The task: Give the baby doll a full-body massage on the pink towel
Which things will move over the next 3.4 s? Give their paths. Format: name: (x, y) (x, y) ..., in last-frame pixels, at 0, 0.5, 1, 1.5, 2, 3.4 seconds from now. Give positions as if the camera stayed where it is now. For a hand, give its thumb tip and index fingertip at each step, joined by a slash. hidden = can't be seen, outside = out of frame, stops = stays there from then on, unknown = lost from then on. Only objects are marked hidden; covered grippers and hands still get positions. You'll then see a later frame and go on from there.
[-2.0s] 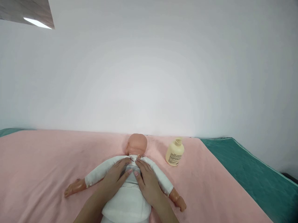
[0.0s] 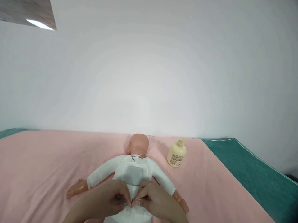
right hand: (140, 201)/(129, 206) (140, 192)/(132, 199) (141, 184)/(133, 190) (142, 170)/(138, 167) (139, 172)/(136, 168) (136, 174)/(137, 162)

